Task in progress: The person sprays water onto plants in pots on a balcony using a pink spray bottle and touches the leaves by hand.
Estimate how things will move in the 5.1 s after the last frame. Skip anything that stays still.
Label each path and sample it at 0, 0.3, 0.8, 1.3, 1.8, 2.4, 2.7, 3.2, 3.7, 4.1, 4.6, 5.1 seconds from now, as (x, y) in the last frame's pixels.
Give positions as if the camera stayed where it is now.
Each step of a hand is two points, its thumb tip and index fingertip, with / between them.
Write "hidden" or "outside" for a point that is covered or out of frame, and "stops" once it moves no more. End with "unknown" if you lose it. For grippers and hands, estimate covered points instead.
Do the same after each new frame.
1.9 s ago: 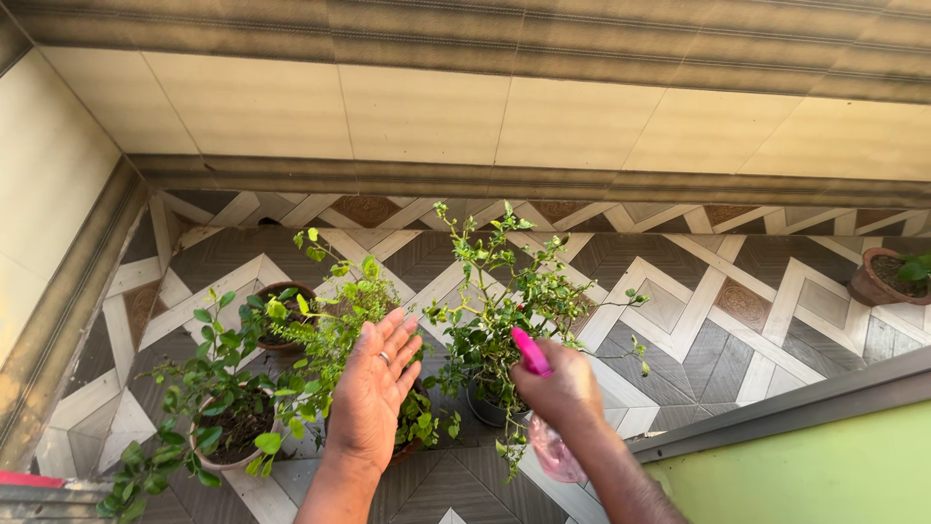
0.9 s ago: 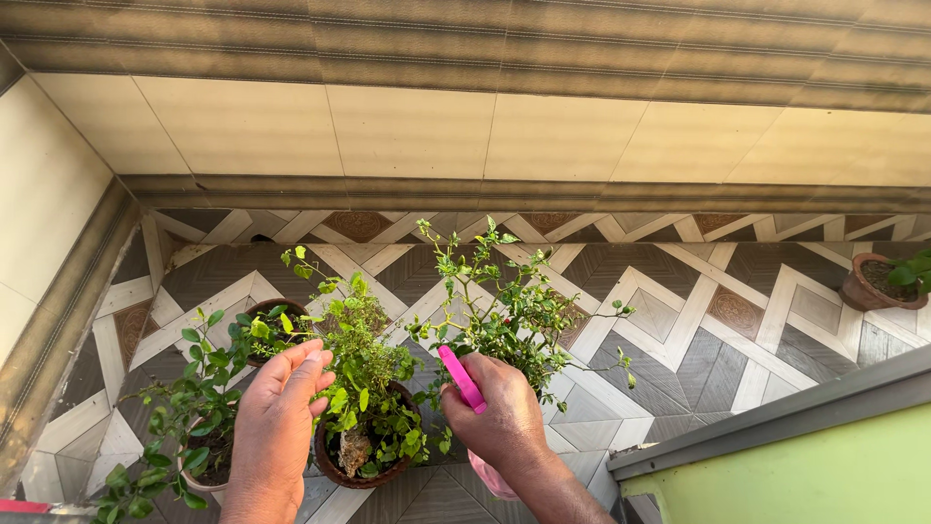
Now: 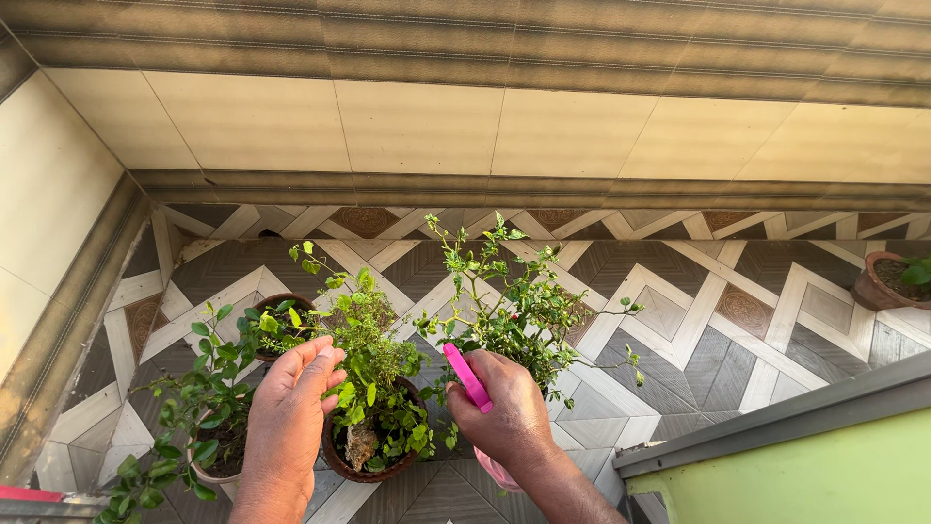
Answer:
pink spray bottle: (490, 421) (489, 420) (488, 422) (489, 422) (489, 423) (476, 451) (473, 454) (478, 443) (477, 440) stops
left hand: (323, 352)/(330, 343) (322, 353)/(329, 344) (321, 352)/(326, 343) (320, 351)/(326, 342) (315, 351)/(323, 339) (301, 353)/(297, 342) (308, 354)/(304, 344) (316, 356)/(311, 345) (340, 391)/(322, 369) (376, 425)/(355, 393) (372, 426)/(352, 403) (373, 430)/(353, 410)
right hand: (455, 388)/(464, 377) (452, 390)/(464, 381) (454, 390)/(465, 383) (454, 392)/(464, 384) (455, 392)/(466, 384) (437, 421)/(450, 420) (433, 431)/(448, 425) (438, 419)/(454, 416) (437, 414)/(455, 411) stops

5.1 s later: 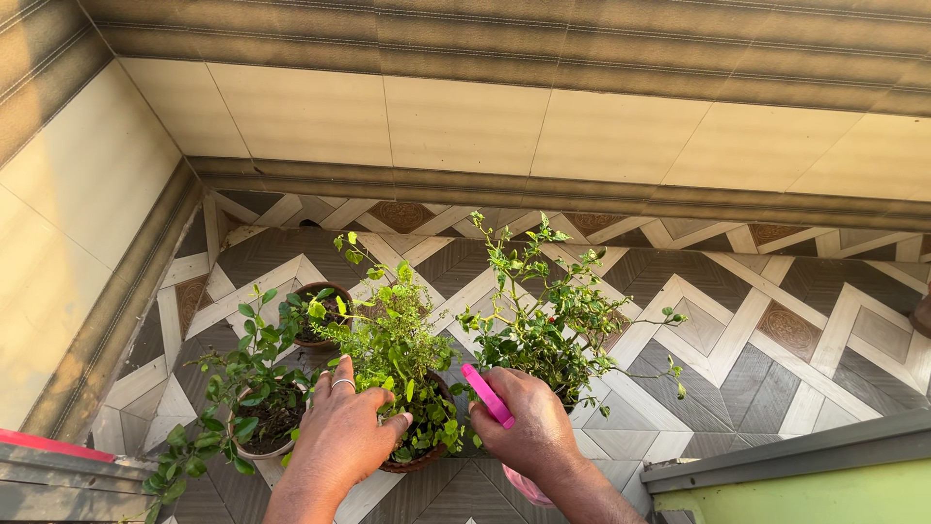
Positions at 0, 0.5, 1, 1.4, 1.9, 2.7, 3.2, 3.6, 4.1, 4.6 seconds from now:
left hand: (408, 420)/(388, 399) (410, 427)/(388, 407) (411, 443)/(394, 422) (413, 445)/(396, 424) (411, 435)/(395, 412) (379, 408)/(344, 363) (362, 382)/(344, 327) (337, 382)/(310, 346) (341, 386)/(307, 349) (384, 356)/(355, 318)

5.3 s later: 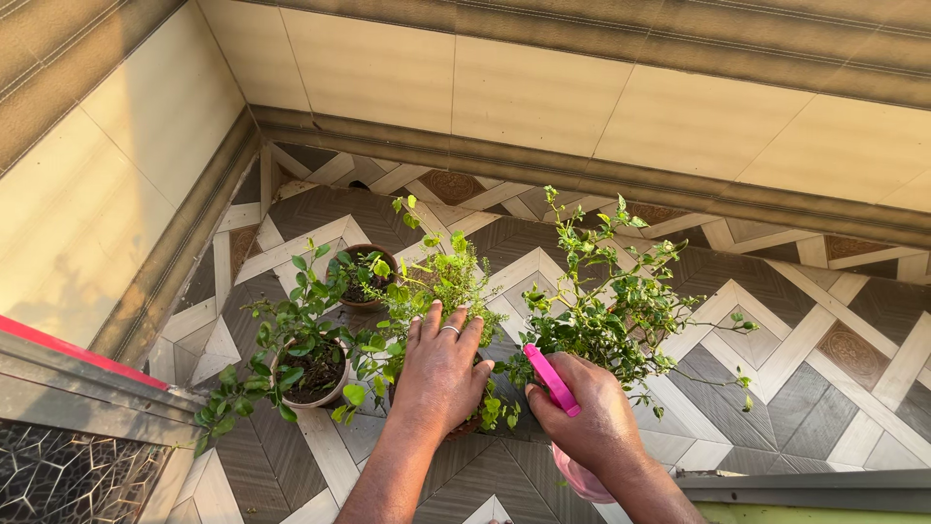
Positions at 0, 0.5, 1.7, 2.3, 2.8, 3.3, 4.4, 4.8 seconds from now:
left hand: (487, 364)/(477, 314) (485, 365)/(476, 312) (473, 355)/(459, 310) (453, 373)/(439, 355) (459, 405)/(443, 395) (462, 410)/(448, 392) (495, 393)/(460, 347) (493, 392)/(458, 347)
right hand: (532, 391)/(543, 376) (531, 392)/(545, 383) (530, 397)/(546, 391) (529, 398)/(549, 395) (530, 396)/(546, 394) (530, 399)/(546, 393) (527, 393)/(545, 384) (528, 398)/(538, 384)

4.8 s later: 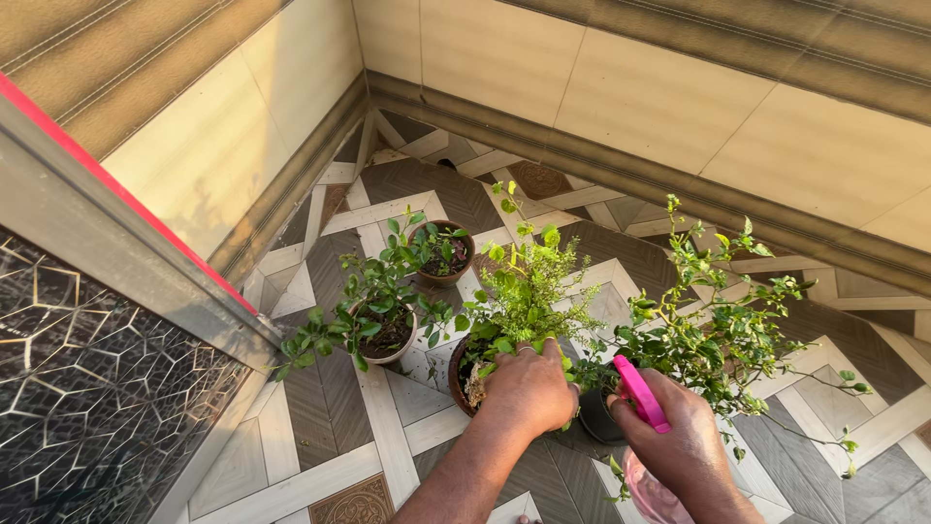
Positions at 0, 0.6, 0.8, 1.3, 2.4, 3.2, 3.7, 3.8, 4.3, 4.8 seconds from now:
pink spray bottle: (652, 445) (656, 447) (655, 448) (654, 451) (770, 456) (777, 444) (746, 448) (746, 450) (760, 454) (795, 442)
left hand: (576, 390)/(544, 339) (507, 315)/(489, 315) (470, 286)/(462, 312) (477, 271)/(502, 289) (635, 343)/(619, 284) (643, 341)/(631, 329) (648, 344)/(630, 318) (670, 342)/(651, 309) (756, 326)/(769, 303) (709, 320)/(725, 290)
right hand: (613, 404)/(624, 393) (615, 405)/(635, 401) (617, 406)/(631, 392) (617, 408)/(641, 414) (744, 390)/(755, 393) (765, 392)/(774, 379) (725, 404)/(731, 374) (728, 404)/(731, 385) (744, 404)/(743, 377) (808, 392)/(799, 379)

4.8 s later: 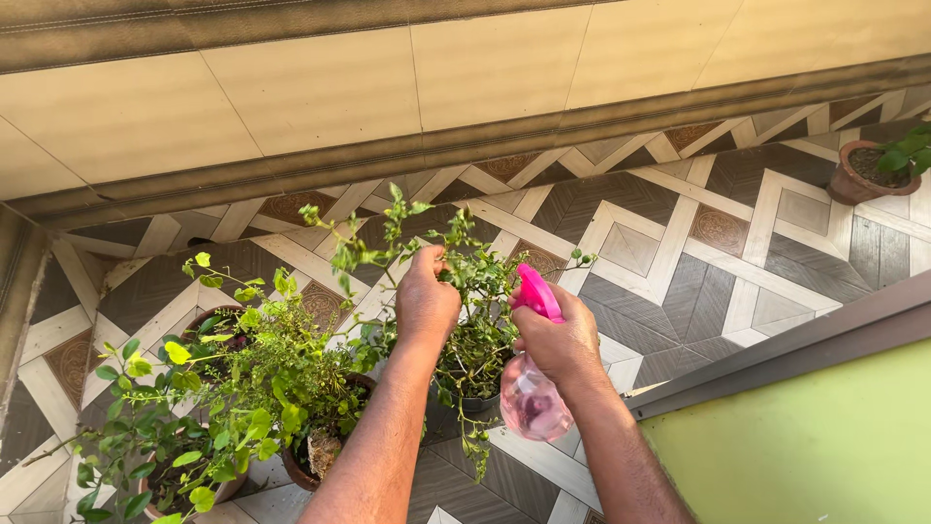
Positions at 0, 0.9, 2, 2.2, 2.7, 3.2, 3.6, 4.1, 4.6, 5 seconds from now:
pink spray bottle: (534, 357) (540, 359) (545, 384) (535, 378) (532, 388) (542, 383) (541, 379) (538, 378) (542, 370) (540, 379)
left hand: (441, 283)/(440, 249) (503, 354)/(500, 306) (486, 370)/(488, 323) (485, 381)/(490, 325) (479, 380)/(485, 336) (477, 384)/(488, 329) (465, 366)/(477, 311) (479, 315)/(453, 288) (501, 371)/(501, 314) (480, 349)/(494, 319)
right hand: (519, 309)/(514, 299) (511, 316)/(510, 301) (496, 344)/(500, 329) (492, 340)/(499, 332) (485, 356)/(490, 340) (497, 346)/(508, 341) (503, 339)/(510, 333) (506, 340)/(511, 329) (510, 332)/(512, 311) (507, 340)/(504, 310)

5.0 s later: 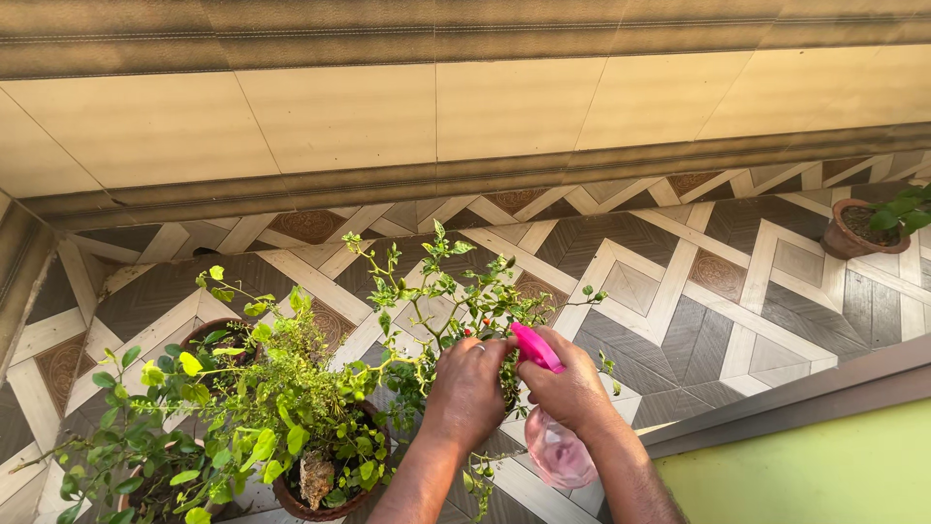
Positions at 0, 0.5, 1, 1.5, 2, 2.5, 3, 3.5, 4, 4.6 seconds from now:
pink spray bottle: (553, 409) (544, 386) (545, 402) stops
left hand: (494, 374)/(509, 345) (483, 330)/(489, 322) (480, 334)/(487, 331) (471, 341)/(485, 310) (465, 345)/(483, 316) (466, 334)/(479, 314) (468, 333)/(476, 316) (464, 335)/(475, 314) (465, 334)/(469, 314) (459, 346)/(478, 326)
right hand: (522, 367)/(519, 337) (527, 349)/(525, 318) (515, 371)/(512, 335) (516, 371)/(514, 335) (517, 371)/(511, 341) stops

